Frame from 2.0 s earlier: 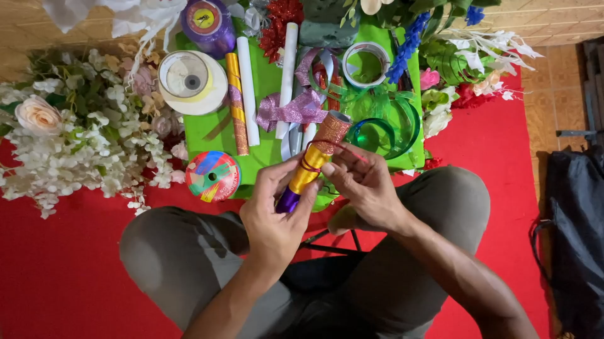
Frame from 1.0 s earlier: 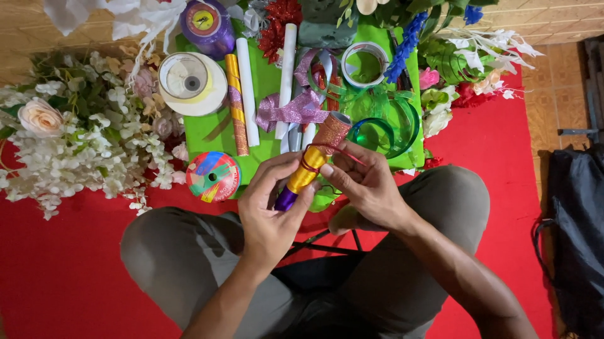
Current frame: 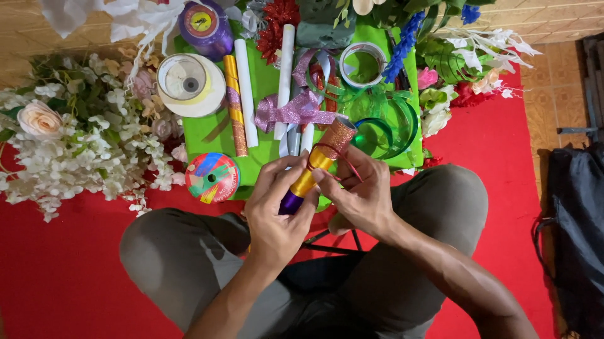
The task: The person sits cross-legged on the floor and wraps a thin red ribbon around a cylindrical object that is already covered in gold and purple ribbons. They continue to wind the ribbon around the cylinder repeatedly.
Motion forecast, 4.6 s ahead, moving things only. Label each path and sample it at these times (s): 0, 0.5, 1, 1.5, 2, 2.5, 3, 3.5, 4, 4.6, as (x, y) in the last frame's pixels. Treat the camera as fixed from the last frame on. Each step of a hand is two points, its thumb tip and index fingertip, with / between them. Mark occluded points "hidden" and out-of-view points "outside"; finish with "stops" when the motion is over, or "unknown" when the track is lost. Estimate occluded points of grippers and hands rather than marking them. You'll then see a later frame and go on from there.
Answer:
gold and purple ribbon-covered tube: (293, 199) (292, 190) (294, 204) (292, 209) (291, 212) (293, 214) (292, 215) (293, 218) (292, 221) (298, 190)
thin red ribbon: (319, 162) (311, 163) (308, 166) (308, 172) (305, 172) (308, 173) (306, 176) (307, 181) (311, 183) (316, 159)
left hand: (314, 185)/(307, 163) (310, 183)/(303, 160) (296, 176)/(300, 162) (296, 169)/(297, 167) (291, 166)/(294, 170) (295, 168)/(296, 173) (293, 169)/(296, 173) (296, 172)/(301, 179) (306, 168)/(313, 179) (321, 183)/(309, 155)
right hand: (302, 170)/(334, 187) (324, 155)/(321, 166) (309, 171)/(314, 167) (316, 177)/(321, 163) (316, 182)/(318, 173) (315, 186)/(323, 177) (314, 184)/(314, 180) (320, 181)/(320, 154) (315, 184)/(339, 190) (318, 161)/(332, 171)

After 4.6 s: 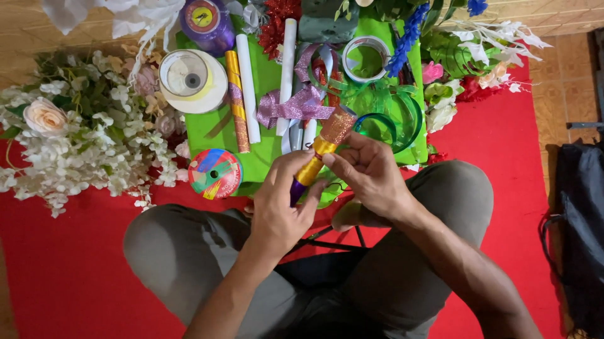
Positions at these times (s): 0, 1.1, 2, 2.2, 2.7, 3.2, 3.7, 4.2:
gold and purple ribbon-covered tube: (299, 186) (294, 201) (297, 202) (297, 201) (291, 203) (298, 207) (291, 212) (295, 212)
thin red ribbon: (318, 154) (314, 158) (307, 164) (306, 163) (323, 167) (335, 171) (315, 171) (311, 173)
left hand: (323, 179)/(310, 151) (307, 176)/(304, 157) (308, 171)/(303, 162) (313, 168)/(307, 163) (305, 170)/(302, 170) (316, 177)/(310, 177) (305, 168)/(303, 174) (307, 165)/(305, 172)
right hand: (320, 157)/(334, 167) (329, 156)/(314, 153) (312, 166)/(309, 161) (312, 167)/(311, 161) (345, 150)/(343, 144) (356, 134)/(347, 132) (344, 143)/(356, 133) (309, 185)/(320, 171)

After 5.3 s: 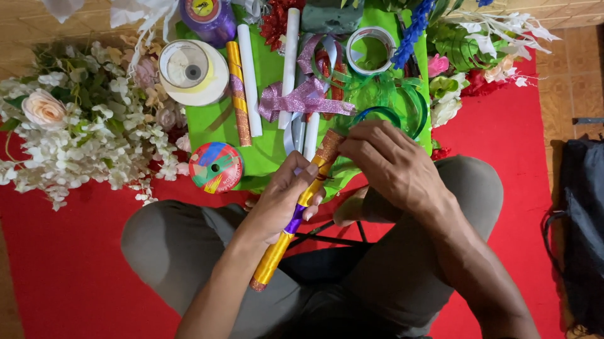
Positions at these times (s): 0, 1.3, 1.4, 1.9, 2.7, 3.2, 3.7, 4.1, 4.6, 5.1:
gold and purple ribbon-covered tube: (298, 213) (303, 215) (303, 215) (302, 215) (305, 216) (301, 214) (299, 222) (304, 226) (303, 230) (305, 237)
thin red ribbon: (321, 175) (330, 175) (330, 175) (330, 176) (333, 176) (327, 178) (325, 188) (328, 194) (329, 203) (326, 213)
left hand: (315, 167)/(316, 176) (323, 176)/(316, 184) (325, 176)/(316, 184) (326, 178)/(318, 185) (328, 177)/(317, 185) (320, 172)/(319, 182) (320, 168)/(322, 180) (322, 180)/(333, 186) (325, 183)/(342, 191) (319, 195)/(354, 207)
right hand: (348, 150)/(339, 147) (355, 127)/(350, 129) (356, 127)/(349, 129) (360, 126)/(351, 128) (373, 119)/(356, 127) (336, 185)/(333, 177) (340, 189)/(335, 191) (336, 195)/(330, 178) (330, 201)/(340, 202) (336, 211)/(332, 201)

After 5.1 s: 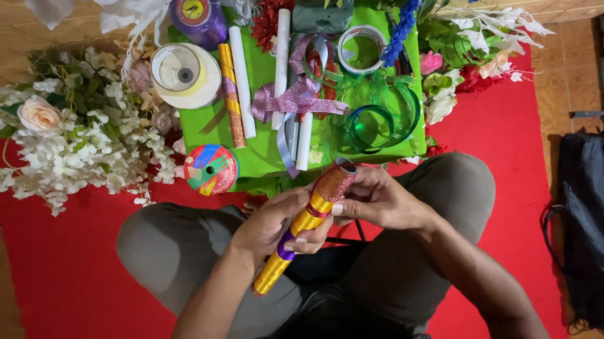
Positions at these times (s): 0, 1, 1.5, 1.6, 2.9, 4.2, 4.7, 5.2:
gold and purple ribbon-covered tube: (295, 235) (305, 201) (302, 211) (302, 212) (308, 195) (308, 210) (310, 198) (301, 198)
thin red ribbon: (316, 211) (321, 173) (321, 175) (321, 176) (326, 166) (327, 172) (323, 173) (327, 169)
left hand: (309, 193)/(344, 205) (331, 194)/(314, 164) (327, 190)/(321, 172) (324, 191)/(319, 174) (328, 181)/(322, 160) (315, 180)/(324, 166) (317, 173)/(323, 161) (326, 191)/(315, 171)
right hand: (326, 209)/(323, 199) (325, 168)/(331, 175) (332, 177)/(328, 176) (334, 177)/(328, 176) (328, 164)/(332, 171) (339, 169)/(336, 167) (337, 169)/(345, 193) (338, 166)/(333, 180)

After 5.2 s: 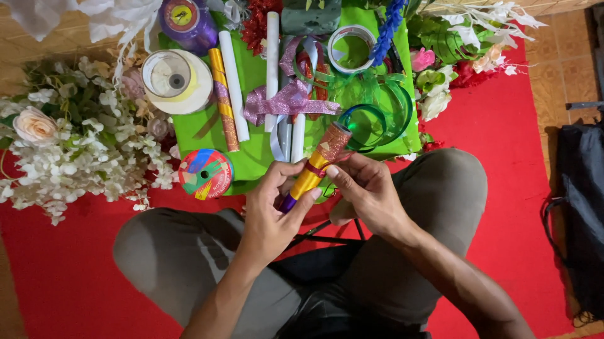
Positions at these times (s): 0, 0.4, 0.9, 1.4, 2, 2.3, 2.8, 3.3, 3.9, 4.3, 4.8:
gold and purple ribbon-covered tube: (291, 200) (291, 200) (291, 200) (295, 202) (294, 221) (293, 224) (293, 225) (302, 215) (305, 191) (295, 196) (301, 206)
thin red ribbon: (315, 169) (317, 169) (317, 169) (315, 170) (316, 179) (316, 182) (317, 183) (320, 175) (326, 160) (323, 164) (322, 169)
left hand: (316, 191)/(304, 172) (316, 190)/(306, 168) (320, 190)/(308, 172) (321, 193)/(304, 166) (319, 200)/(309, 182) (314, 201)/(309, 187) (317, 198)/(312, 186) (319, 186)/(320, 179) (328, 182)/(323, 161) (318, 188)/(311, 165) (317, 192)/(314, 169)
right hand: (326, 166)/(322, 181) (326, 166)/(325, 183) (327, 166)/(330, 186) (323, 166)/(325, 181) (324, 172)/(321, 183) (325, 180)/(332, 197) (321, 182)/(332, 201) (324, 172)/(327, 193) (334, 159)/(325, 166) (338, 164)/(323, 161) (328, 177)/(323, 183)

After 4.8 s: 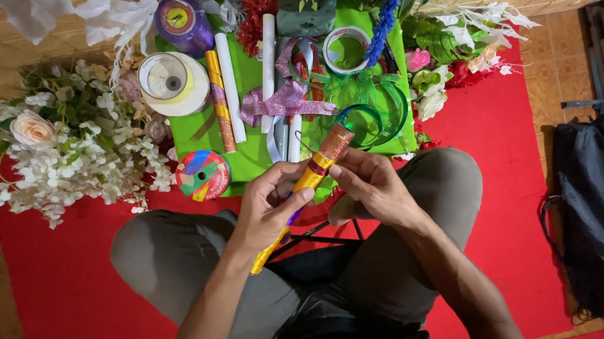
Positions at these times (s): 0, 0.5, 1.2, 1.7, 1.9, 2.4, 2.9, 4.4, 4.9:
gold and purple ribbon-covered tube: (296, 206) (294, 211) (293, 213) (295, 216) (295, 216) (296, 213) (300, 196) (289, 213) (301, 195)
left hand: (313, 192)/(310, 169) (311, 193)/(312, 171) (304, 190)/(312, 173) (301, 192)/(318, 179) (300, 190)/(320, 181) (299, 182)/(302, 167) (324, 194)/(301, 157) (308, 186)/(308, 172) (325, 188)/(302, 157)
right hand: (323, 176)/(318, 183) (326, 182)/(329, 182) (340, 175)/(334, 164) (332, 175)/(330, 177) (330, 173)/(331, 182) (325, 168)/(316, 170) (322, 164)/(322, 181) (314, 175)/(325, 186) (318, 163)/(324, 182)

